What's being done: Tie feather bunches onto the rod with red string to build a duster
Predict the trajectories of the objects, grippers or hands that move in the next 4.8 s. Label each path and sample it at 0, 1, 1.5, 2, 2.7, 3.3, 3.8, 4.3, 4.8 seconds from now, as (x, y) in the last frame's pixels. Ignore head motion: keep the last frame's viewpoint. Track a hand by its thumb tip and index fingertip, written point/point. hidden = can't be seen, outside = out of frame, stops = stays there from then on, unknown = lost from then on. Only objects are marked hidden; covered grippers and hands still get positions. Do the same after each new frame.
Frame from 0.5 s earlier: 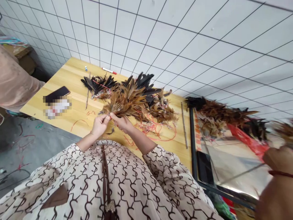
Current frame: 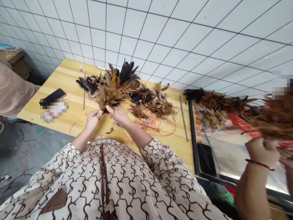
brown and black feather duster on rod: (114, 89) (93, 85) (90, 85) (89, 88) (96, 87) (102, 88) (100, 88) (97, 86) (96, 86)
small brown feather bunch: hidden hidden (120, 91) (117, 94) (108, 102) (105, 102) (105, 102) (100, 100) (101, 100)
left hand: (103, 109)/(101, 117) (89, 102)/(85, 106) (85, 105)/(81, 108) (86, 106)/(81, 111) (90, 104)/(88, 108) (96, 105)/(95, 110) (96, 108)/(94, 111) (93, 107)/(93, 110) (95, 106)/(92, 111)
right hand: (104, 105)/(108, 111) (113, 111)/(114, 116) (115, 98)/(116, 101) unknown

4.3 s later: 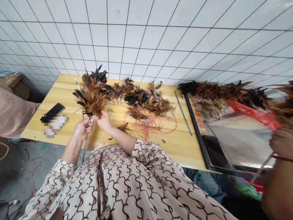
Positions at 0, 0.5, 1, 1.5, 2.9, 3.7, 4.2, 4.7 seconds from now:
brown and black feather duster on rod: (93, 96) (92, 96) (85, 93) (94, 96) (111, 103) (119, 136) (121, 137) (118, 102)
long red string: (145, 125) (145, 125) (144, 125) (144, 124) (140, 132) (150, 121) (152, 119) (150, 125)
left hand: (91, 117)/(92, 120) (93, 115)/(91, 121) (85, 113)/(83, 118) (92, 116)/(90, 120) (94, 119)/(92, 120) (103, 128)/(103, 130) (104, 134)/(106, 134) (102, 120)/(98, 127)
right hand: (92, 115)/(93, 115) (92, 115)/(92, 115) (92, 119)/(93, 119) (95, 113)/(95, 115) (106, 117)/(108, 120) (96, 119)/(99, 120) (96, 124)/(100, 123) (108, 121)/(106, 121)

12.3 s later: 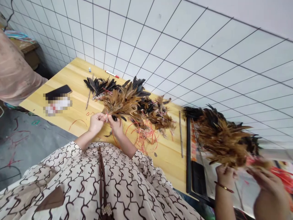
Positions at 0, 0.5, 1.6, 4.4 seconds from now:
brown and black feather duster on rod: (125, 101) (128, 102) (131, 104) (130, 104)
left hand: (108, 115)/(106, 119) (108, 116)/(109, 116) (109, 119)/(108, 119) (109, 116)/(111, 115)

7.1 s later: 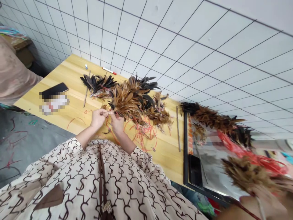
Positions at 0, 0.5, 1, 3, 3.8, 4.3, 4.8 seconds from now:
brown and black feather duster on rod: (127, 101) (131, 100) (132, 100) (138, 73) (131, 76) (136, 68) (138, 68)
left hand: (110, 112)/(109, 114) (109, 112)/(110, 112) (112, 112)/(111, 118) (118, 105)/(119, 110) (118, 97)/(117, 96) (125, 91)/(123, 87) (127, 90)/(126, 87)

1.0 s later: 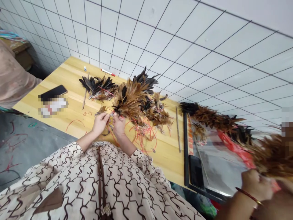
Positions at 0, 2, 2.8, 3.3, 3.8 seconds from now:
brown and black feather duster on rod: (130, 101) (136, 75) (129, 77) (134, 69) (136, 69)
left hand: (111, 113)/(110, 119) (117, 106)/(117, 111) (117, 99)/(116, 98) (123, 93)/(121, 89) (126, 91)/(124, 88)
right hand: (112, 109)/(115, 119) (117, 100)/(119, 106) unknown

